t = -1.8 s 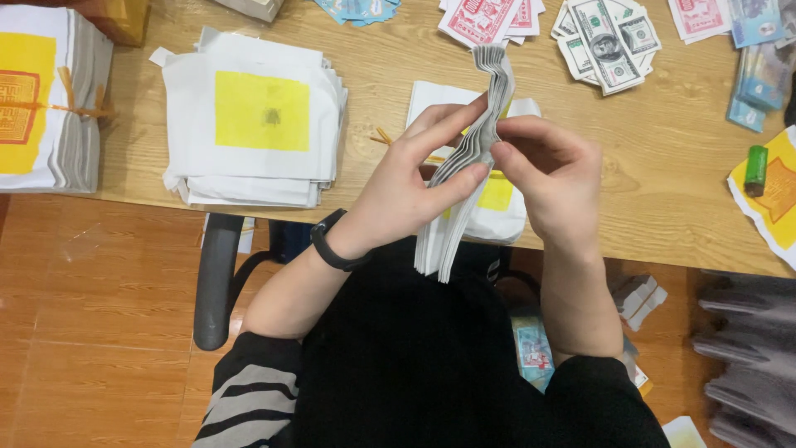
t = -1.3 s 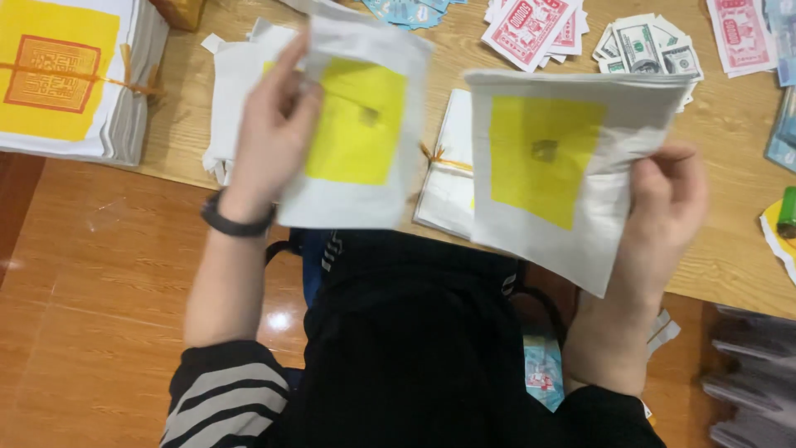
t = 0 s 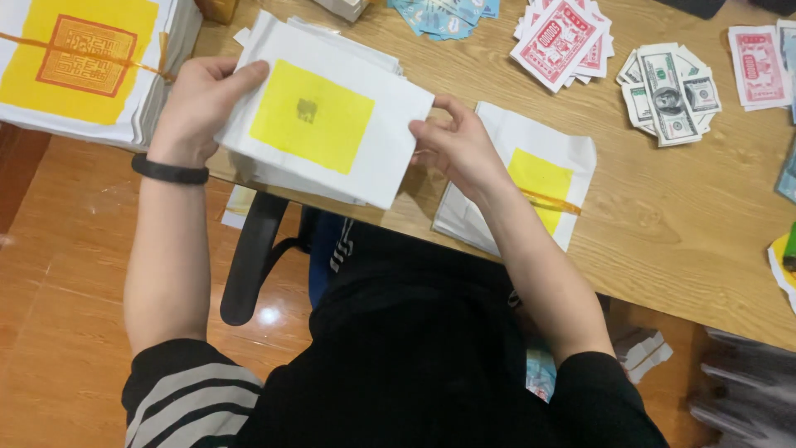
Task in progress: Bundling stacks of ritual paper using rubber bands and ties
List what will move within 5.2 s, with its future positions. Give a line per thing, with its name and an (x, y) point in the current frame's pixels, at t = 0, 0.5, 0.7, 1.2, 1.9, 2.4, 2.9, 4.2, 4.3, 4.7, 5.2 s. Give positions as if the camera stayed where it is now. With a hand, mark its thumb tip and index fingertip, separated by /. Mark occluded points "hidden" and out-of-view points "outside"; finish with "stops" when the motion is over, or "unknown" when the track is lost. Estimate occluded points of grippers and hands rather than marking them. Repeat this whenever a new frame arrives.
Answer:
white joss paper sheaf with yellow square: (532, 184) (532, 184) (532, 184) (532, 184) (581, 187) (577, 212) (586, 249) (687, 194) (687, 194) (570, 190) (332, 117)
white joss paper sheaf with yellow square: hidden hidden hidden hidden hidden hidden hidden (609, 169) (609, 170) (565, 196) (562, 211)
left hand: (268, 68)/(273, 77) (238, 56)/(217, 51) (433, 215)/(436, 195) (500, 249)/(514, 210) (475, 165)/(484, 184) (499, 206)/(500, 210) (483, 241)/(493, 197) (567, 218)/(581, 162) (567, 216)/(580, 161) (479, 172)/(497, 133) (275, 84)/(295, 61)
right hand: (412, 125)/(420, 110) (470, 90)/(470, 82) (588, 127)/(574, 128) (531, 263)/(532, 239) (504, 267)/(515, 224) (519, 287)/(516, 275) (579, 260)/(571, 242) (594, 197)/(604, 169) (594, 196)/(601, 169) (578, 198)/(586, 197) (636, 195)/(632, 199)

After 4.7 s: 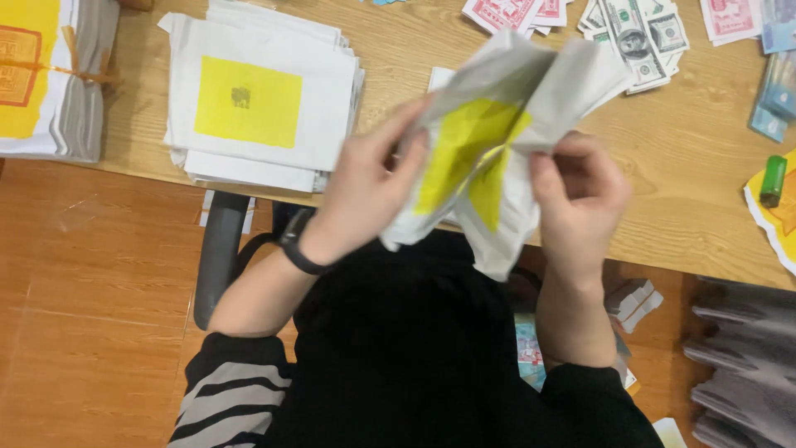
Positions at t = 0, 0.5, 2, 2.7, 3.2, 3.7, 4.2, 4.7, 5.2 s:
white joss paper sheaf with yellow square: (458, 143) (266, 97) hidden hidden hidden hidden hidden hidden hidden
white joss paper sheaf with yellow square: (522, 156) (523, 172) (266, 88) stops
white joss paper sheaf with yellow square: hidden hidden (481, 155) (481, 155) (483, 152) (484, 158) (492, 152) (489, 124) (522, 117)
left hand: (425, 140)/(438, 94) (202, 69)/(222, 41) (445, 244)/(455, 221) (473, 201)/(472, 199) (471, 186)/(472, 184) (462, 202)/(483, 160) (469, 164)/(485, 137) (477, 123)/(482, 117) (524, 180)/(523, 96)
right hand: (536, 155)/(545, 154) (598, 145)/(595, 150) (532, 82)/(518, 81) (521, 224)/(514, 181) (520, 201)/(509, 170) (508, 177)/(512, 164) (518, 170)/(520, 158) (546, 104)/(604, 62) (530, 144)/(526, 128)

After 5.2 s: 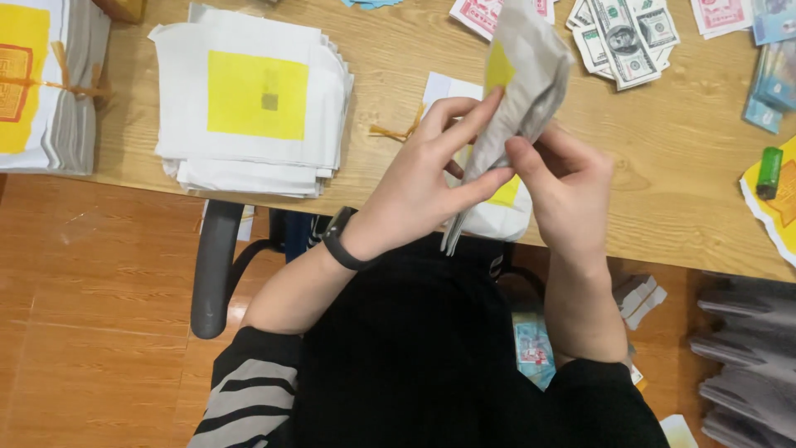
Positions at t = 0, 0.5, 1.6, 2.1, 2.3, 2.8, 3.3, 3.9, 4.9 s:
white joss paper sheaf with yellow square: (504, 115) (483, 143) (464, 149) (481, 106) (373, 113) (259, 93) (251, 94) (251, 94) hidden
white joss paper sheaf with yellow square: hidden (508, 143) (495, 149) (521, 104) (523, 126) (553, 136) (520, 113) (539, 139) (244, 114)
left hand: (505, 176)/(500, 93) (481, 154)/(498, 113) (454, 130)/(474, 97) (469, 146)/(492, 116) (350, 110)/(335, 66) (194, 74)/(198, 28) (464, 109)/(448, 36) (491, 145)/(474, 94) (165, 78)/(176, 79)
right hand: (511, 140)/(506, 125) (520, 141)/(514, 119) (513, 133)/(510, 114) (499, 151)/(517, 121) (592, 136)/(622, 101) (614, 129)/(618, 105) (581, 139)/(596, 100) (570, 169)/(596, 133) (320, 76)/(325, 55)

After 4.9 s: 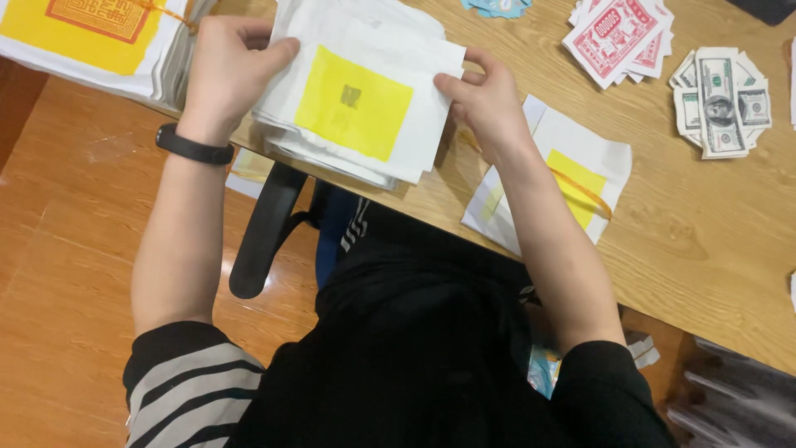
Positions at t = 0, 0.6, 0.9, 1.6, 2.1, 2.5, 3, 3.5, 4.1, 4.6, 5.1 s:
white joss paper sheaf with yellow square: (566, 187) (566, 187) (566, 187) (577, 196) (700, 236) (610, 215) (627, 201) (661, 193) (671, 195) (680, 195) (679, 195)
left hand: (293, 42)/(300, 45) (478, 149)/(444, 170) (525, 230)/(503, 231) (538, 196)/(565, 202) (561, 230)/(559, 211) (600, 186)/(610, 145) (564, 171)/(589, 110) (645, 257)/(659, 181) (641, 261)/(665, 187) (643, 256)/(669, 190) (644, 266)/(666, 189)
right hand: (439, 78)/(446, 57) (492, 154)/(480, 150) (601, 226)/(600, 213) (579, 243)/(585, 228) outside (590, 272)/(593, 254) (672, 240)/(667, 214) (671, 237)/(672, 182) (674, 251)/(680, 186) stops

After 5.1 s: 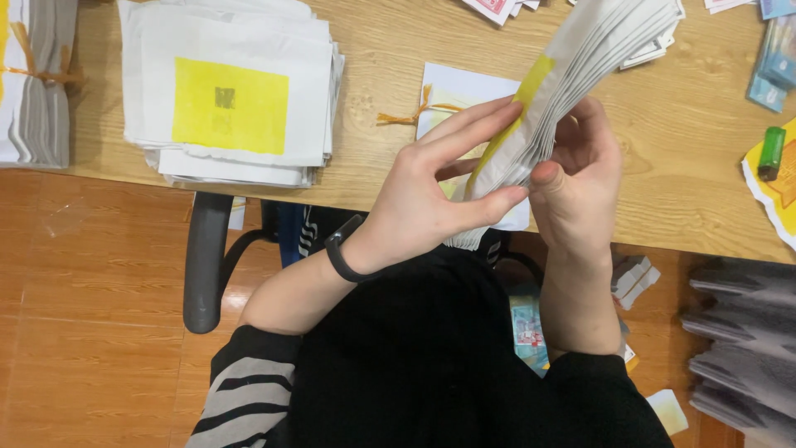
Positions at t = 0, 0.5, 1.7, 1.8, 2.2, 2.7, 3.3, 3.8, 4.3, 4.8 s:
white joss paper sheaf with yellow square: (532, 112) (529, 111) (426, 112) (347, 95) (228, 90) (194, 89) hidden hidden hidden hidden
white joss paper sheaf with yellow square: (553, 112) (551, 111) (491, 120) (498, 112) (511, 135) (387, 224) (231, 80) stops
yellow-stained backing paper with orange tie: (463, 137) (463, 137) (463, 137) (463, 137) (463, 137) (463, 137) (463, 137) (463, 137) (486, 136) (449, 239)
left hand: (520, 195)/(519, 110) (505, 174)/(515, 106) (394, 126)/(410, 92) (279, 74)/(304, 69) (161, 54)/(173, 64) (320, 186)/(340, 114) (144, 53)/(132, 41) (420, 210)/(424, 189) (477, 215)/(494, 197) (431, 246)/(438, 239)
right hand: (547, 174)/(550, 97) (540, 154)/(547, 99) (491, 153)/(504, 134) (532, 133)/(540, 126) (569, 126)/(585, 89) (419, 181)/(398, 167) (305, 25)/(313, 5) (521, 50)/(514, 55) (493, 196)/(497, 160) (463, 266)/(453, 249)

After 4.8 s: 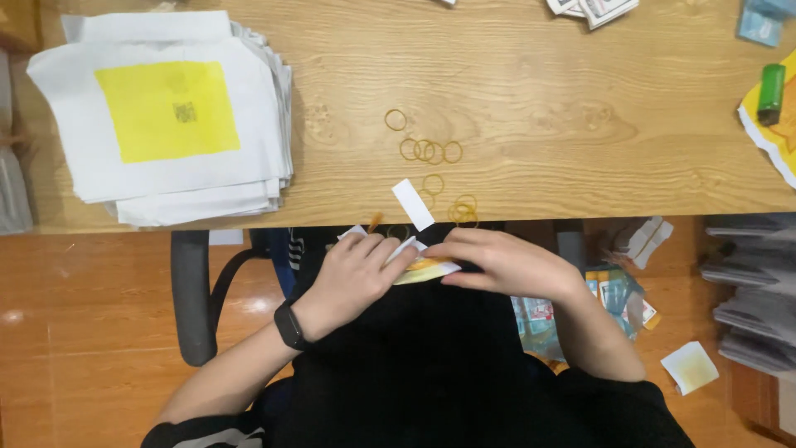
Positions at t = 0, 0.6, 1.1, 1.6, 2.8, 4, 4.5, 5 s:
yellow-stained backing paper with orange tie: (410, 261) (351, 265) (91, 296) (167, 294) stops
small white paper slip: (413, 204) (413, 204) (413, 204) (413, 204) (413, 204) (442, 158) (154, 215) (63, 305)
small bunch of yellow rubber bands: hidden hidden (398, 231) (398, 231) (438, 191) hidden (434, 169) (434, 169)
left hand: (409, 256)/(416, 248) (349, 287)/(343, 255) (114, 302)/(101, 297) (355, 271)/(364, 255) (373, 257)/(379, 252) (425, 168)/(426, 160) (139, 226)/(141, 221) (60, 300)/(62, 319)
right hand: (444, 274)/(432, 257) (477, 190)/(470, 187) (434, 226)/(435, 213) (425, 237)/(422, 228) (440, 213)/(426, 186) (446, 163)/(446, 153) (532, 124)/(528, 100) (467, 158)/(466, 115)

